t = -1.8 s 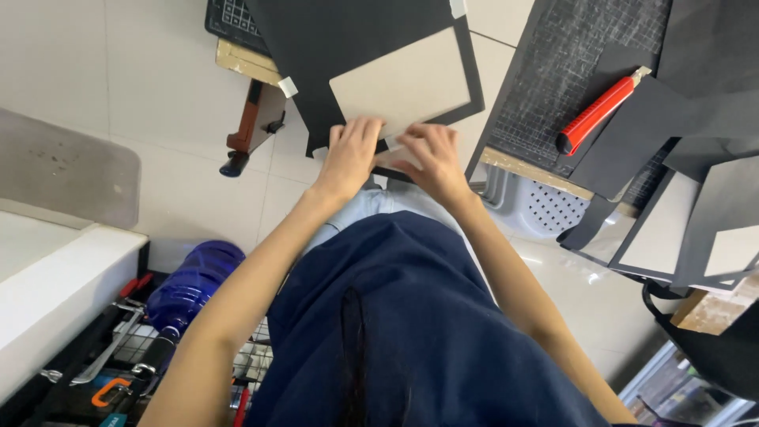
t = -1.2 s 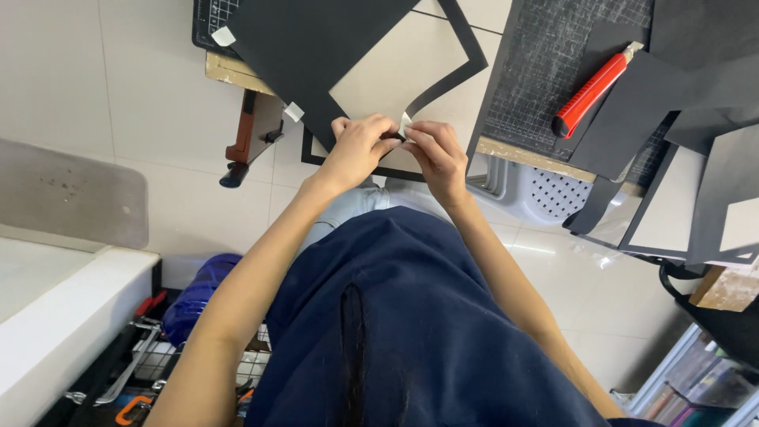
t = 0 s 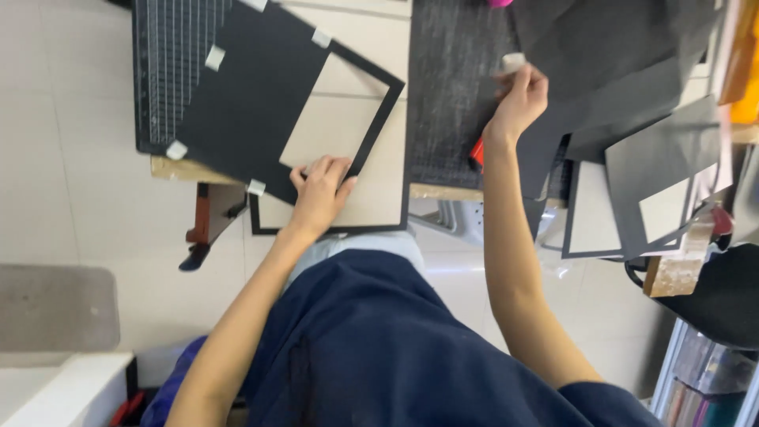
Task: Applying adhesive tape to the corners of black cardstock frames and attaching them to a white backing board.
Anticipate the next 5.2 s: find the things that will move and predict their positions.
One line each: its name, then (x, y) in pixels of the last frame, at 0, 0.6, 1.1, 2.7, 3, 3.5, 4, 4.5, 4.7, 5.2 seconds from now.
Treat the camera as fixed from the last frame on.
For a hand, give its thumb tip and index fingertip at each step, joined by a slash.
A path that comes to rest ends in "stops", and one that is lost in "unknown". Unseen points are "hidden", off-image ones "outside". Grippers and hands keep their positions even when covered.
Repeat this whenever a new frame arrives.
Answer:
black cardstock frame with window: (291, 101) (283, 110) (281, 120) (317, 119) (310, 100) (300, 103) (300, 103) (304, 107) stops
small piece of masking tape: (512, 62) (503, 2) (481, 8) hidden hidden hidden hidden hidden hidden hidden
small piece of masking tape: hidden (318, 211) (317, 217) (398, 180) (453, 154) (464, 86) outside outside hidden hidden
small piece of masking tape: (256, 187) (256, 187) (256, 187) (256, 187) (256, 187) (256, 187) (256, 187) (285, 195) (290, 191) (290, 191)
left hand: (351, 180)/(349, 164) (263, 220)/(246, 205) (315, 216)/(308, 208) (387, 183)/(389, 184) (379, 180)/(378, 182) (336, 202)/(343, 201) (294, 195)/(301, 189) (299, 192)/(311, 193) (306, 178)/(320, 185) (298, 196)/(307, 194)
right hand: (526, 68)/(518, 71) (516, 19)/(497, 21) (321, 209)/(313, 203) (407, 176)/(407, 177) (463, 147)/(461, 154) unknown

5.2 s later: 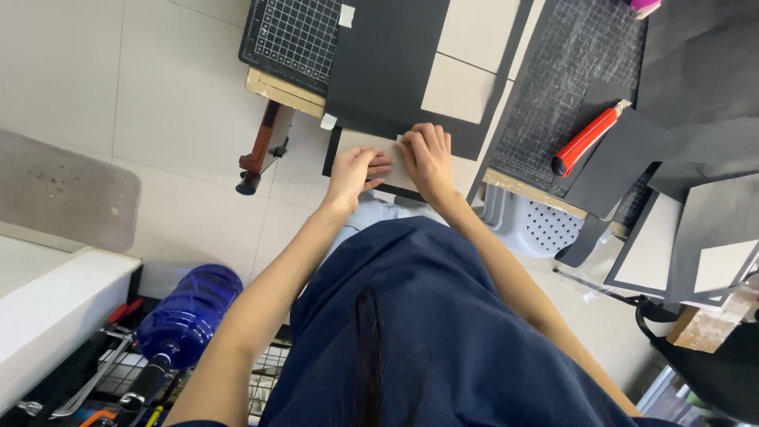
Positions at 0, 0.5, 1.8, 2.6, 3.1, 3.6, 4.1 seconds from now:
black cardstock frame with window: (423, 59) (427, 64) (428, 77) (433, 83) (432, 80) (436, 64) (442, 63)
small piece of masking tape: (400, 139) (420, 141) (357, 108) (362, 108) (363, 108) (369, 99) (367, 99)
small piece of masking tape: (328, 121) (328, 121) hidden (340, 133) (331, 132) (259, 100) (275, 101)
left hand: (379, 150)/(385, 151) (417, 133)/(411, 143) (351, 142)/(342, 136) (337, 133)/(333, 140) (321, 135)/(323, 136) (257, 103)/(255, 105) (273, 99)/(272, 107)
right hand: (396, 145)/(405, 144) (424, 141)/(428, 144) (368, 103)/(366, 106) (367, 105)/(364, 111) (368, 103)/(365, 110) (377, 91)/(368, 94) (376, 93)/(365, 98)

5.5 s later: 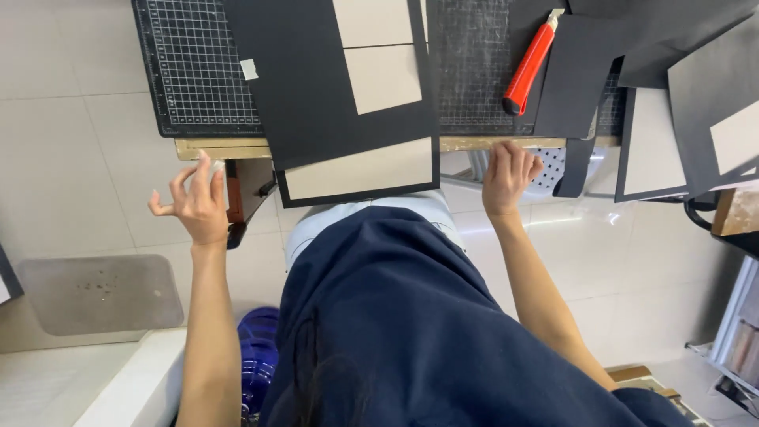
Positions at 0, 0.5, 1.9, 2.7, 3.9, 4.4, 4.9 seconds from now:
black cardstock frame with window: (338, 69) (338, 69) (338, 69) (289, 64) (348, 155) (324, 95) (338, 101)
small piece of masking tape: (217, 165) (200, 155) (206, 164) stops
small piece of masking tape: (249, 69) (249, 69) (249, 69) (294, 82) (341, 123) (540, 138) (528, 160)
left hand: (220, 167)/(207, 155) (201, 161)/(193, 152) (245, 113)/(199, 97) (290, 115)/(284, 94) (330, 161)/(325, 145) (251, 129)/(238, 104) (259, 70)/(246, 76)
right hand: (495, 146)/(494, 147) (489, 158)/(491, 147) (382, 111)/(377, 96) (276, 107)/(273, 69) (359, 102)/(352, 106) (538, 141)/(535, 141) (510, 160)/(515, 148)

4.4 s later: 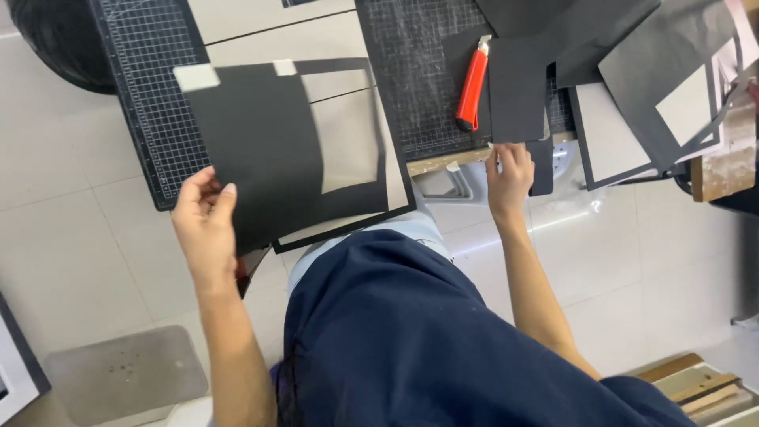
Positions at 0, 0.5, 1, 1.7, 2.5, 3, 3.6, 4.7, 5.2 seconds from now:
black cardstock frame with window: (291, 148) (311, 150) (310, 141) (317, 168) (321, 122) (309, 66) (359, 167) (545, 172) (526, 144)
small piece of masking tape: (491, 147) (484, 166) stops
wide piece of masking tape: (196, 77) (196, 77) (196, 77) (322, 87) (319, 91) (307, 114) (301, 148) (175, 232) (191, 236)
left hand: (232, 189)/(218, 170) (236, 138)/(227, 145) (249, 103)/(240, 98) (292, 133)/(298, 107) (357, 140)/(320, 111) (315, 136)/(312, 125) (286, 123)/(301, 138) (169, 233)/(172, 238) (160, 219)/(152, 222)
right hand: (495, 150)/(491, 151) (477, 172)/(477, 160) (461, 143)/(457, 126) (310, 105)/(298, 67) (349, 139)/(337, 108) (329, 140)/(326, 130) (356, 148)/(349, 139) (580, 131)/(574, 122) (592, 108)/(594, 95)

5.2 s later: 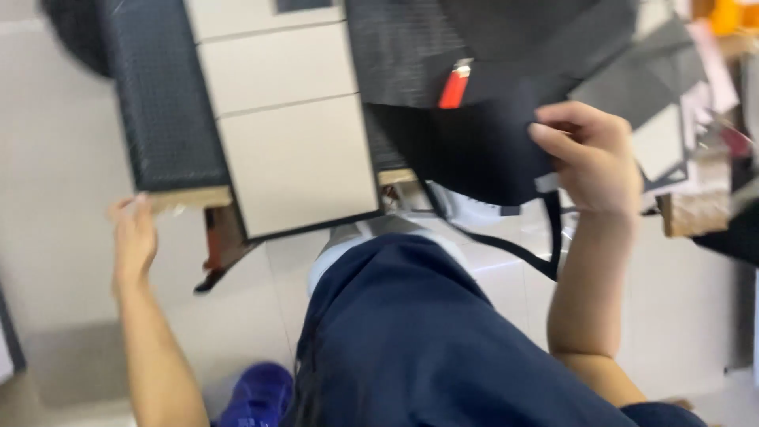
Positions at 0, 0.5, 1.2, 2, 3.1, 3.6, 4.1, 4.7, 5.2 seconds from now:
black cardstock frame with window: (480, 160) (443, 185) (429, 175) (439, 192) (388, 177) (362, 160) (637, 200) (638, 132) (609, 113)
black cardstock frame with window: (640, 95) (640, 95) (640, 95) (640, 95) (640, 95) (640, 95) (640, 95) (638, 107) (636, 116)
small piece of masking tape: (547, 183) (533, 175) (507, 160) (527, 175) (489, 176) (463, 191) (463, 185) (462, 178) (462, 178)
left hand: (140, 201)/(134, 204) (440, 159)/(445, 126) (454, 123)/(471, 64) (494, 154)/(504, 173) (359, 134)/(371, 147) (343, 103)/(348, 126) (719, 21)/(715, 22) (737, 43)/(756, 30) (568, 90)/(555, 70)
right hand: (534, 130)/(537, 119) (466, 161)/(459, 147) (516, 151)/(514, 154) (538, 156)/(541, 171) (486, 174)/(492, 176) (463, 187)/(474, 195) (687, 326)/(668, 245) (617, 193)/(621, 198) (607, 124)/(583, 137)

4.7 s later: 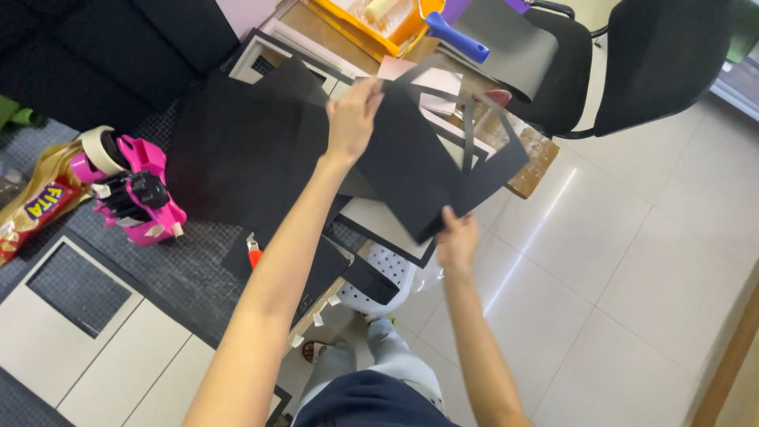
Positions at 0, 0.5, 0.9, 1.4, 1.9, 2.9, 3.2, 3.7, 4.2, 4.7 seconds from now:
black cardstock frame with window: (427, 148) (409, 142) (431, 160) (429, 173) (428, 168) (431, 161) stops
black cardstock frame with window: (406, 148) (411, 143) (426, 163) (422, 178) (424, 173) (383, 209) hidden hidden hidden hidden
plain black cardstock sheet: (249, 154) (249, 154) (249, 154) (240, 151) (246, 153) (208, 278) (158, 386) (124, 402) (110, 379) (52, 349)
left hand: (375, 94)/(376, 80) (354, 167)/(334, 163) (380, 198)/(371, 196) (290, 173)/(281, 151) (316, 180)/(309, 155) (261, 312)/(263, 306) outside outside outside (38, 345)/outside
right hand: (450, 207)/(460, 203) (387, 177)/(392, 189) (409, 206)/(414, 213) (421, 242)/(443, 233) (425, 238)/(449, 228) (370, 277)/(326, 281) (251, 342)/(243, 301) (206, 331)/(193, 309) (167, 334)/(153, 313) (116, 304)/(108, 281)

